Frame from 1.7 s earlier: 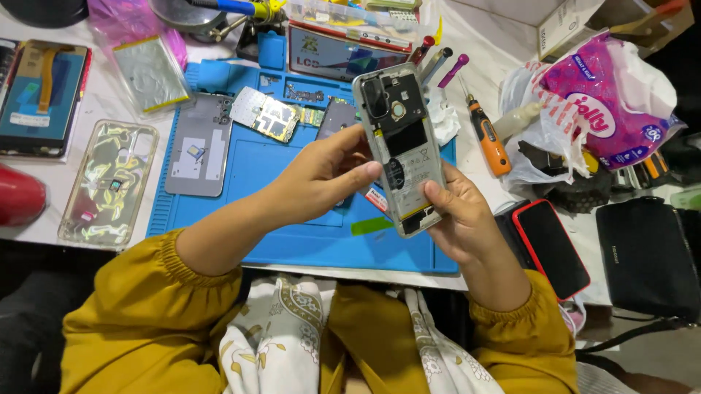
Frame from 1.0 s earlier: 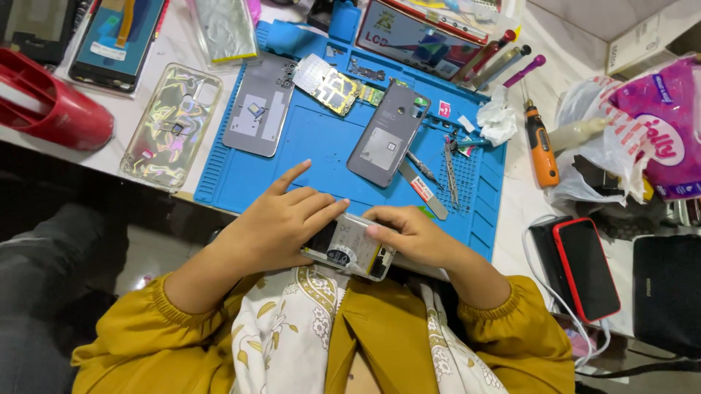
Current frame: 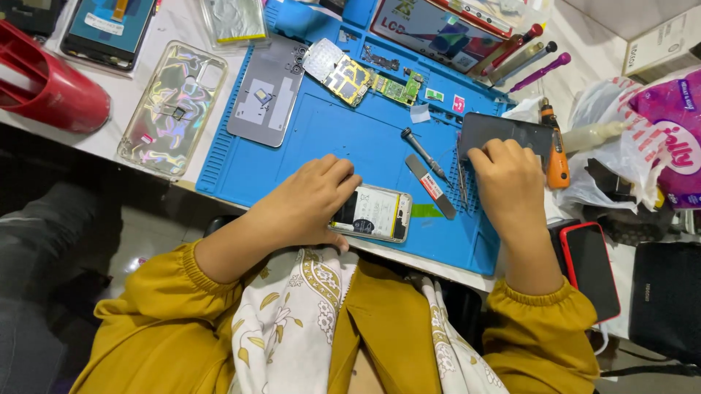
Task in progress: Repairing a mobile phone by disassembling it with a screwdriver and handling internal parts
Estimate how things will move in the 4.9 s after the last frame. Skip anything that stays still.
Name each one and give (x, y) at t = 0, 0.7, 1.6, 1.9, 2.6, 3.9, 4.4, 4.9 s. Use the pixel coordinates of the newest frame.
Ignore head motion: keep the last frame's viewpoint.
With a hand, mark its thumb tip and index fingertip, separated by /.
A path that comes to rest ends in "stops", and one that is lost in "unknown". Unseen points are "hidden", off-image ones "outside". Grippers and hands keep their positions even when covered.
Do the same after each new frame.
silver precision screwdriver: (425, 156) (480, 134) (458, 189) (452, 209) (448, 214) (460, 203) (461, 208) (453, 216)
left hand: (339, 252)/(351, 185) (357, 249)/(372, 170) (335, 143)/(335, 145) (354, 173)/(333, 160) (319, 104)/(339, 93) (343, 146)/(338, 151) (366, 165)/(366, 170) (383, 187)/(377, 195)
right hand: (484, 152)/(476, 158) (471, 133)/(472, 133) (448, 190)/(496, 177) (441, 211)/(499, 208) (438, 213)/(492, 232) (448, 202)/(502, 213) (447, 208)/(510, 216) (440, 217)/(509, 218)

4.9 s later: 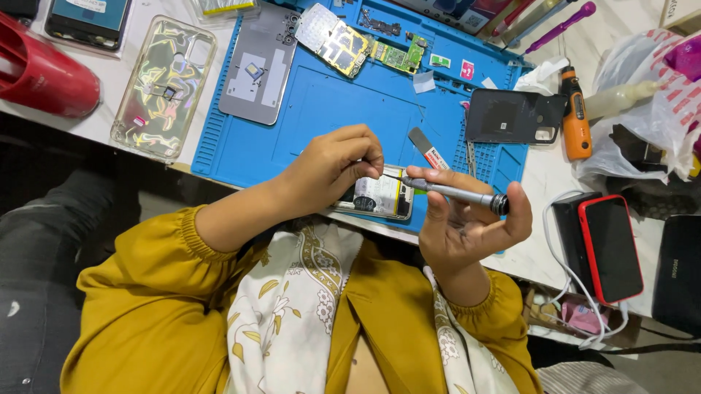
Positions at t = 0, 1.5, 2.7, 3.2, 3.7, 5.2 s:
opened smartphone with exposed battery: (359, 193) (356, 194) outside outside outside outside
silver precision screwdriver: (449, 192) hidden (688, 190) outside (626, 238) outside
left hand: (379, 163)/(373, 172) (308, 124)/(310, 131) (305, 129)/(304, 135) (552, 315)/(542, 306) outside (422, 77)/(423, 66)
right hand: (438, 194)/(511, 193) (364, 220)/(356, 177) outside outside outside outside

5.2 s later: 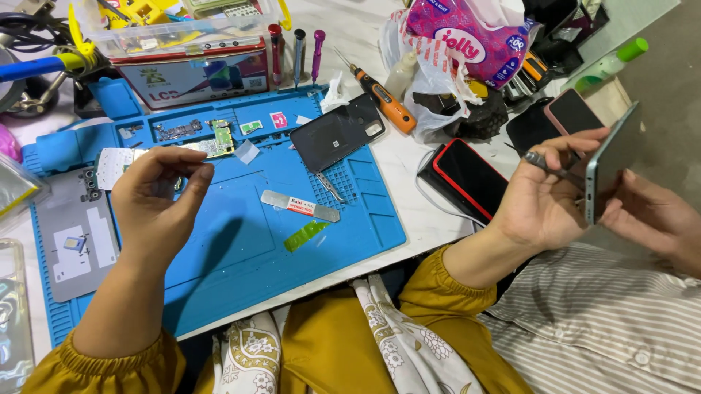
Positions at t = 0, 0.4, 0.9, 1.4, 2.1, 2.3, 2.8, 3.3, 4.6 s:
dark grey phone back cover: (337, 132) (337, 132) (337, 132) (337, 132) (305, 114) (125, 95) (144, 125) (212, 148) (210, 168)
silver precision screwdriver: (551, 167) (499, 186) (258, 199) (272, 195) stops
orange and black rotary tool: (384, 100) (384, 100) (384, 100) (371, 93) (417, 39) (361, 86) (289, 179) (285, 150) (293, 161)
left hand: (208, 167)/(201, 159) (192, 166)/(200, 158) (215, 179)/(224, 175) (233, 171)/(239, 163) (279, 150)/(271, 134) (139, 142)/(121, 85) (130, 136)/(151, 103) (150, 126)/(214, 106) (171, 152)/(221, 139)
right hand: (666, 165)/(630, 138) (543, 181)/(543, 159) (266, 203)/(250, 198) (393, 106)/(391, 99) (395, 73)/(409, 46) (347, 144)/(352, 80) (294, 200)/(284, 170) (291, 168)/(277, 131) (298, 172)/(275, 138)

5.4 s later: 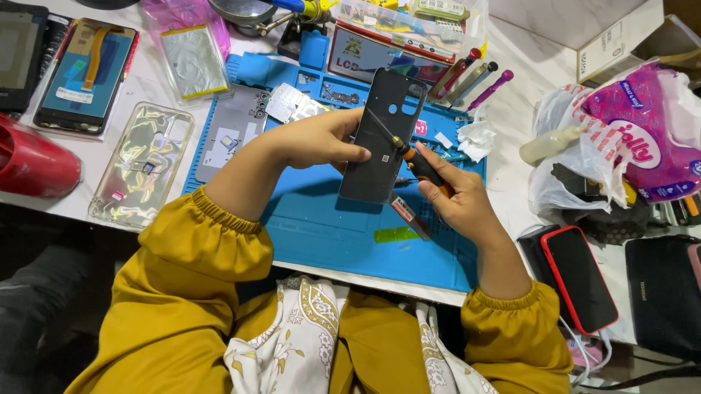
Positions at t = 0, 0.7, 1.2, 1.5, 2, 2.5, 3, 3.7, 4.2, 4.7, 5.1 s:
dark grey phone back cover: (382, 136) (339, 152) (283, 206) (284, 202) (301, 207) stops
orange and black rotary tool: (428, 175) (492, 213) (408, 259) (402, 249) (398, 229) (394, 229) stops
left hand: (366, 156)/(389, 129) (337, 147)/(337, 124) (252, 215)/(226, 182) (263, 217)/(249, 214) (274, 222)/(281, 198) stops
right hand: (421, 182)/(419, 146) (483, 231)/(487, 198) (413, 274)/(409, 245) (407, 265)/(401, 238) (407, 240)/(395, 219) stops

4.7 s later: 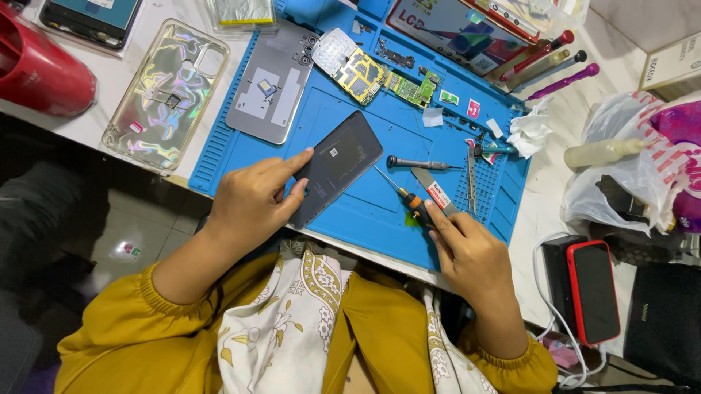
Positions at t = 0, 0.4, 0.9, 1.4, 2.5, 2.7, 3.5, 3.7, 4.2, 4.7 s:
orange and black rotary tool: (425, 214) (424, 213) (423, 214) (424, 215) (424, 214) (424, 213) (416, 223) stops
right hand: (435, 231)/(428, 206) (433, 229)/(426, 203) (432, 231)/(423, 205) (434, 231)/(425, 206) (432, 230)/(424, 204) (432, 229)/(424, 203) (424, 238)/(412, 213) stops

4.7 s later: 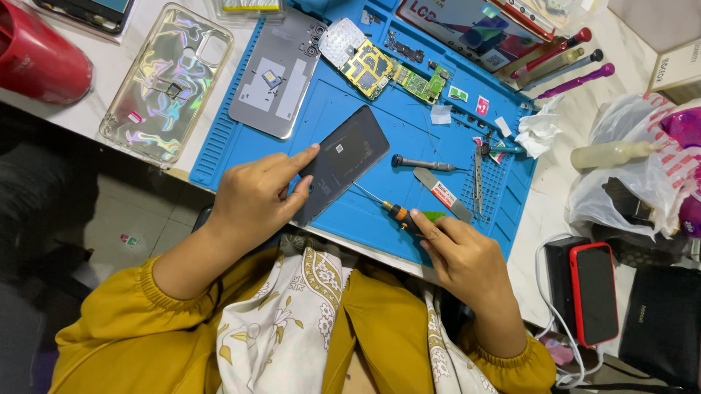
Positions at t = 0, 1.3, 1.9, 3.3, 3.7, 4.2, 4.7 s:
right hand: (427, 238)/(412, 213) (426, 239)/(412, 215) (426, 240)/(414, 214) (418, 245)/(403, 223) stops

